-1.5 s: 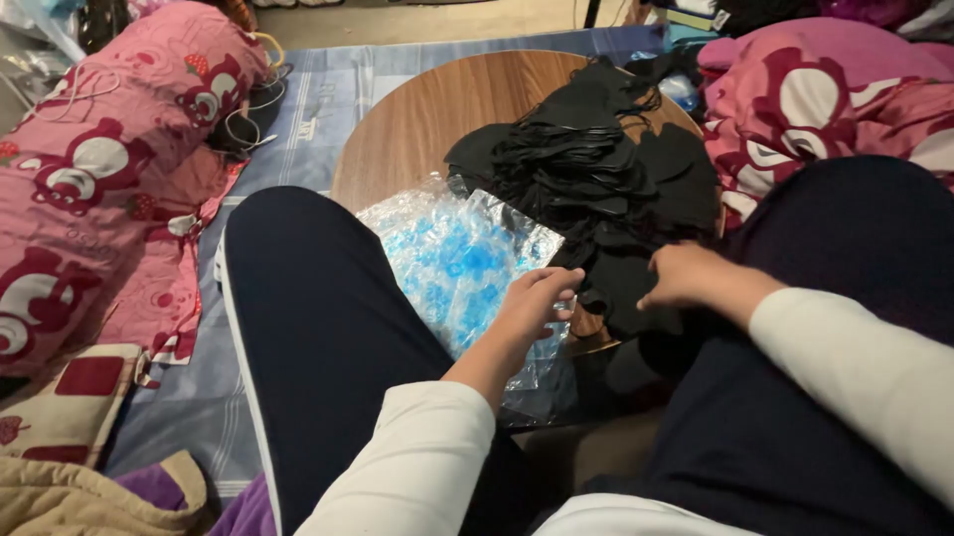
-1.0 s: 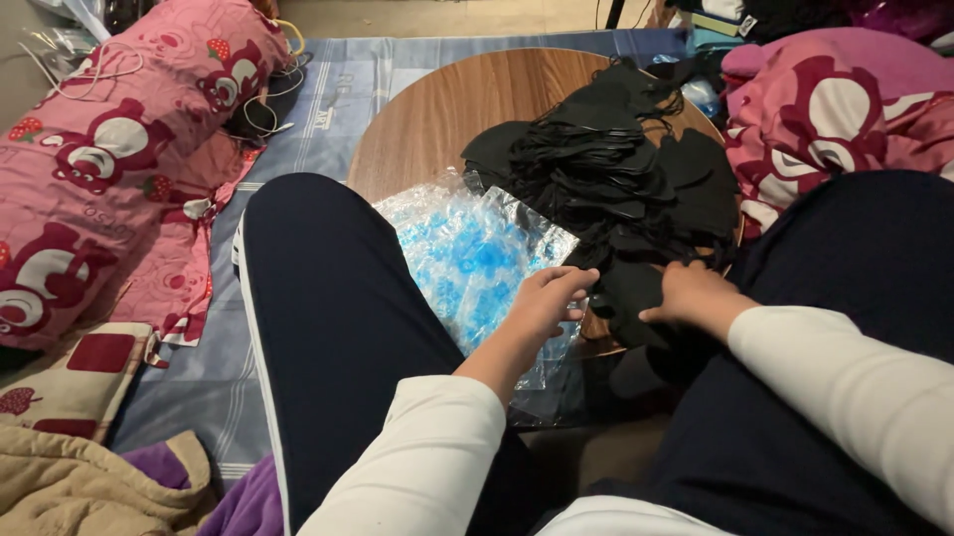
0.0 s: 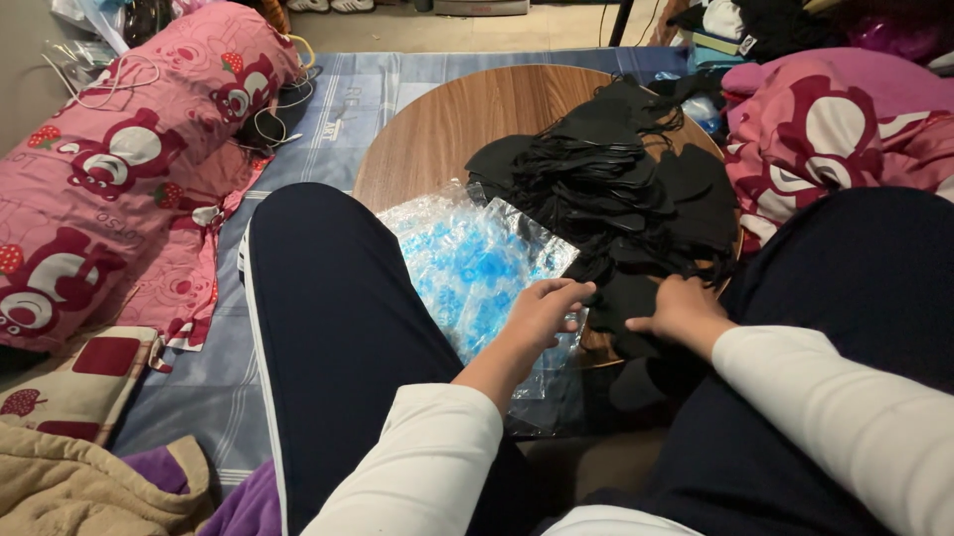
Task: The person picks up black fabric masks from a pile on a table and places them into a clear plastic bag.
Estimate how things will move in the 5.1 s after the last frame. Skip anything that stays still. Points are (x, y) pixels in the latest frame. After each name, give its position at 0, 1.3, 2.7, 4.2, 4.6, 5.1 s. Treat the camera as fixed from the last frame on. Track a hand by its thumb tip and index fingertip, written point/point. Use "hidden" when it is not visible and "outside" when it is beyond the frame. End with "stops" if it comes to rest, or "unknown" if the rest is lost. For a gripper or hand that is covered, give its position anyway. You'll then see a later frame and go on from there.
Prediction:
black fabric mask stack: (620, 301) (547, 270) (556, 268) (605, 294) (598, 288) (593, 287)
black fabric mask: hidden (630, 308) (603, 270) hidden hidden hidden
left hand: (597, 287)/(573, 289) (518, 277)/(505, 270) (506, 255)/(522, 259) (575, 275)/(575, 270) (561, 274)/(563, 272) (563, 282)/(558, 278)
right hand: (619, 325)/(672, 293) (639, 326)/(683, 280) (644, 237)/(612, 213) (620, 247)/(627, 229) (619, 234)/(629, 229) (652, 229)/(653, 230)

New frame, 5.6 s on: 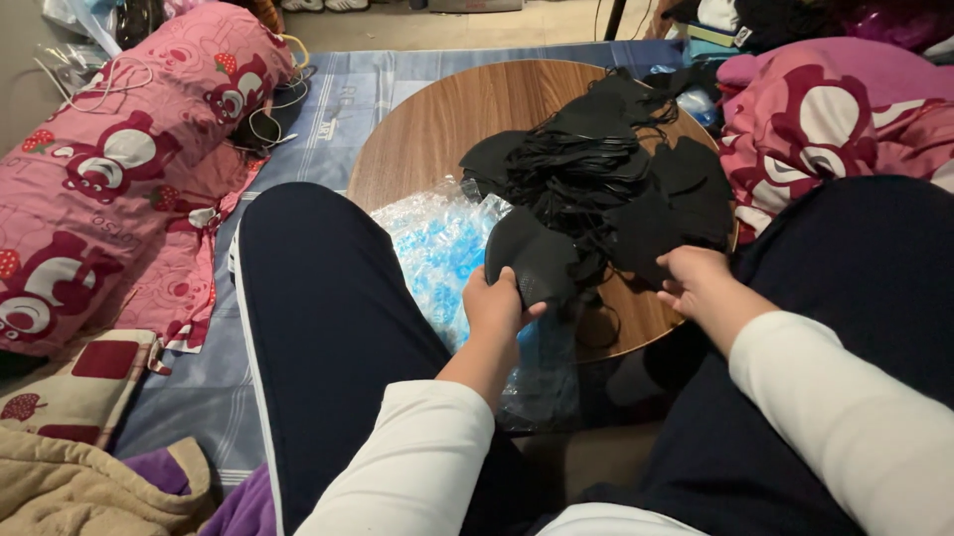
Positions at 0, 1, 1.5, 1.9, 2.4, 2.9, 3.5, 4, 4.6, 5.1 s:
black fabric mask stack: (532, 259) (534, 259) (531, 252) (536, 260) (555, 257) (594, 282) (598, 280) (593, 283) (590, 382) (581, 371)
black fabric mask: (647, 235) (634, 230) (632, 213) (623, 213) (609, 256) (603, 278) hidden hidden hidden hidden
left hand: (501, 266)/(495, 268) (502, 267)/(498, 266) (504, 264)/(496, 262) (510, 261)/(509, 260) (521, 254)/(534, 255) (536, 252)/(547, 253) (566, 264)/(564, 258) (564, 268)/(563, 260) (582, 358)/(575, 350) (574, 351)/(567, 345)
right hand: (660, 260)/(676, 259) (655, 253)/(678, 250) (678, 206)/(684, 192) (667, 181)/(675, 180) (648, 214)/(640, 201) (612, 231)/(617, 213) (608, 232)/(616, 217) (608, 228)/(623, 214) (607, 292)/(622, 274) (621, 266)/(629, 237)

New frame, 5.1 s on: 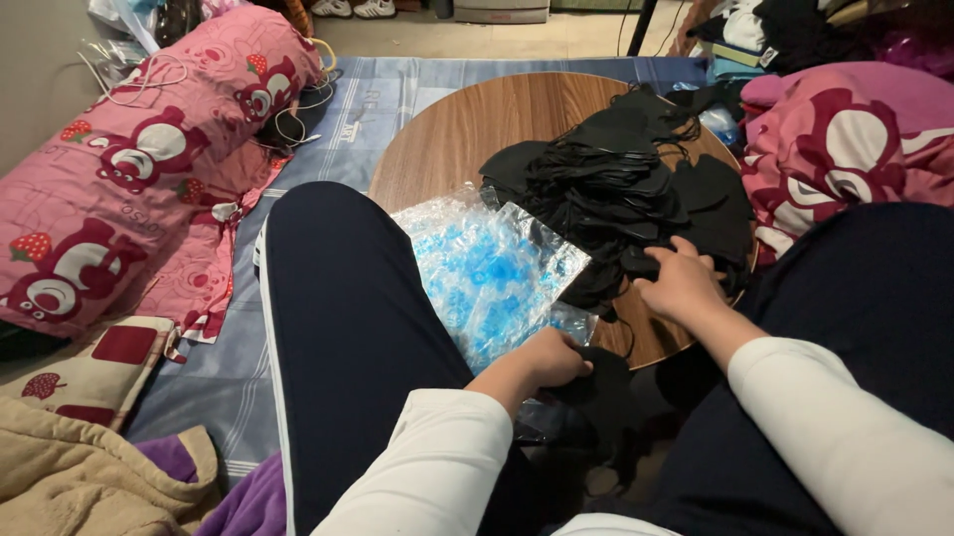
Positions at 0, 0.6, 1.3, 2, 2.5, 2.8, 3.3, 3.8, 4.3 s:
black fabric mask stack: (596, 387) (591, 390) (586, 378) (601, 333) (574, 297) (562, 275) (552, 271) (544, 266) (542, 265)
black fabric mask: (644, 264) (640, 265) (612, 283) (596, 311) (569, 282) hidden hidden hidden hidden
black fabric mask: hidden hidden hidden hidden hidden hidden (646, 219) (640, 200) (657, 191)
left hand: (591, 367)/(583, 360) (585, 371)/(578, 365) (579, 359)/(569, 353) (574, 286)/(572, 291) (564, 287)/(548, 276) (554, 279)/(533, 271) (538, 270)/(525, 267) (544, 272)/(522, 268) (535, 278)/(527, 270)
right hand: (641, 283)/(650, 255) (640, 289)/(651, 263) (613, 295)/(623, 297) (598, 236)/(573, 234) (613, 232)/(607, 221) (588, 281)/(601, 266) (677, 226)/(682, 206) (673, 214)/(688, 204) (693, 202)/(701, 188)

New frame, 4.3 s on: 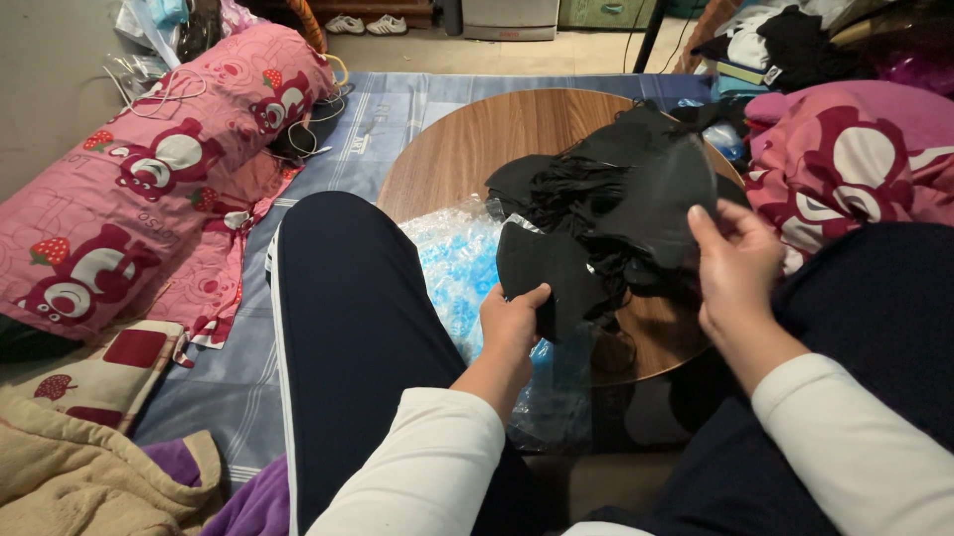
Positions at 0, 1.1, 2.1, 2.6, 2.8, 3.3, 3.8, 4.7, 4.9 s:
black fabric mask stack: (547, 277) (541, 277) (613, 315) (595, 322) (593, 327) (596, 324) (591, 321) (567, 316) (566, 310)
black fabric mask: (662, 205) (617, 246) hidden hidden hidden hidden hidden hidden hidden
black fabric mask: hidden hidden hidden hidden hidden (716, 249) (716, 249) (639, 257) (649, 253)
left hand: (540, 290)/(532, 282) (518, 272)/(519, 269) (584, 289)/(579, 293) (571, 298)/(555, 289) (575, 304)/(565, 299) (577, 313)/(565, 303) (568, 317)/(559, 296) (552, 305)/(533, 295) (547, 302)/(526, 291)
right hand: (698, 216)/(706, 202) (673, 226)/(653, 214) (612, 270)/(626, 250) (597, 283)/(591, 276) (590, 290)/(584, 281) (693, 263)/(700, 277) (729, 255)/(726, 256) (655, 245)/(667, 256) (688, 241)/(708, 218)

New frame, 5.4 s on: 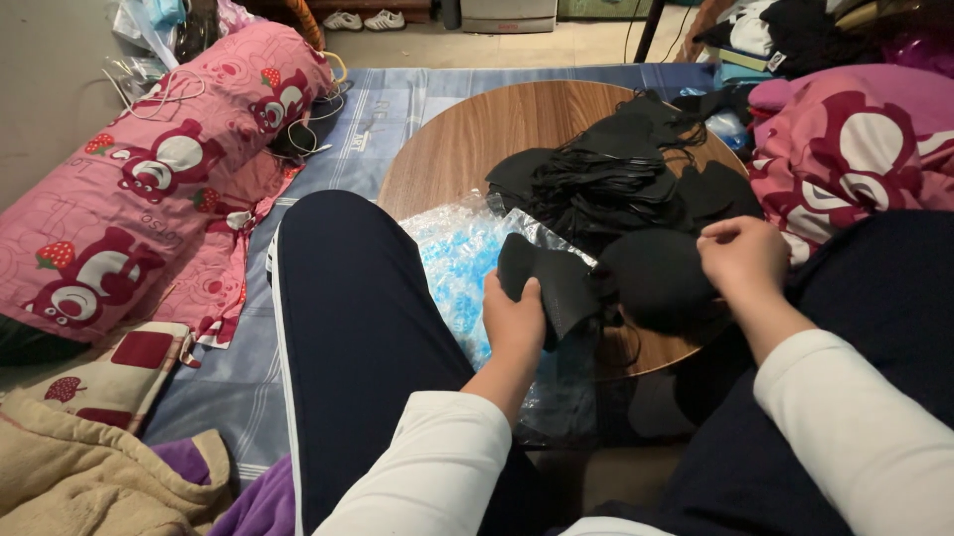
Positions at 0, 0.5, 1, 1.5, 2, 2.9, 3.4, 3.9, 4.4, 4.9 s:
black fabric mask stack: (550, 286) (556, 281) (562, 275) (555, 260) (569, 289) (591, 300) (607, 310) (594, 289) (563, 271) (562, 257)
black fabric mask: (656, 277) (647, 281) (651, 272) (659, 252) (659, 252) (659, 252) (659, 252) (674, 235) (586, 250) hidden
left hand: (531, 285)/(509, 267) (533, 275)/(512, 265) (536, 261)/(528, 255) (514, 254)/(538, 257) (551, 269)/(552, 262) (556, 264)/(564, 259) (560, 278)/(569, 274) (544, 267)/(545, 263) (525, 266)/(534, 273) (519, 254)/(534, 255)
right hand: (708, 243)/(705, 244) (675, 258)/(688, 243) (613, 240)/(608, 234) (547, 300)/(539, 281) (588, 259)/(582, 245) (621, 252)/(618, 246) (655, 276)/(678, 304) (694, 248)/(711, 260) (600, 271)/(575, 262) (581, 300)/(565, 291)

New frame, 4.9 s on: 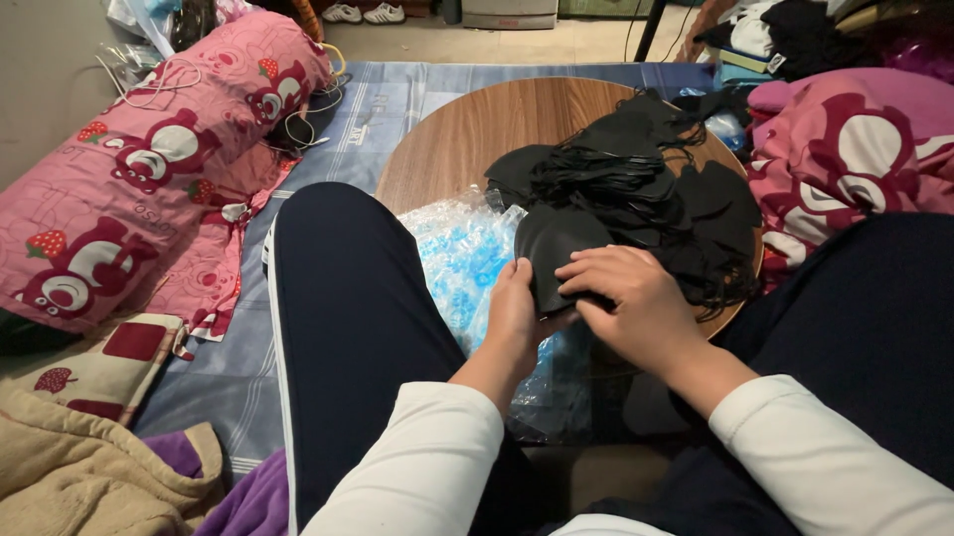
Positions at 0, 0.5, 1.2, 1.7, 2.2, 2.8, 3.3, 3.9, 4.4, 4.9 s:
black fabric mask stack: (560, 256) (571, 258) (576, 246) (598, 269) (601, 273) (603, 294) (592, 303) (603, 306) stops
left hand: (518, 253)/(532, 255) (546, 259)/(557, 258) (538, 262)/(545, 261) (553, 265)/(562, 264) (574, 271)/(577, 271) (556, 259)/(558, 256) (546, 261)/(558, 256) (569, 263)/(580, 262) (572, 278)/(578, 269) (560, 277)/(562, 266)
right hand: (578, 300)/(563, 291) (580, 270)/(586, 242) (692, 222)/(689, 206) (615, 238)/(631, 223) (606, 244)/(622, 225) (618, 248)/(628, 224) (615, 248)/(614, 246) (623, 250)/(624, 246) (605, 248)/(603, 257) (609, 258)/(606, 255)

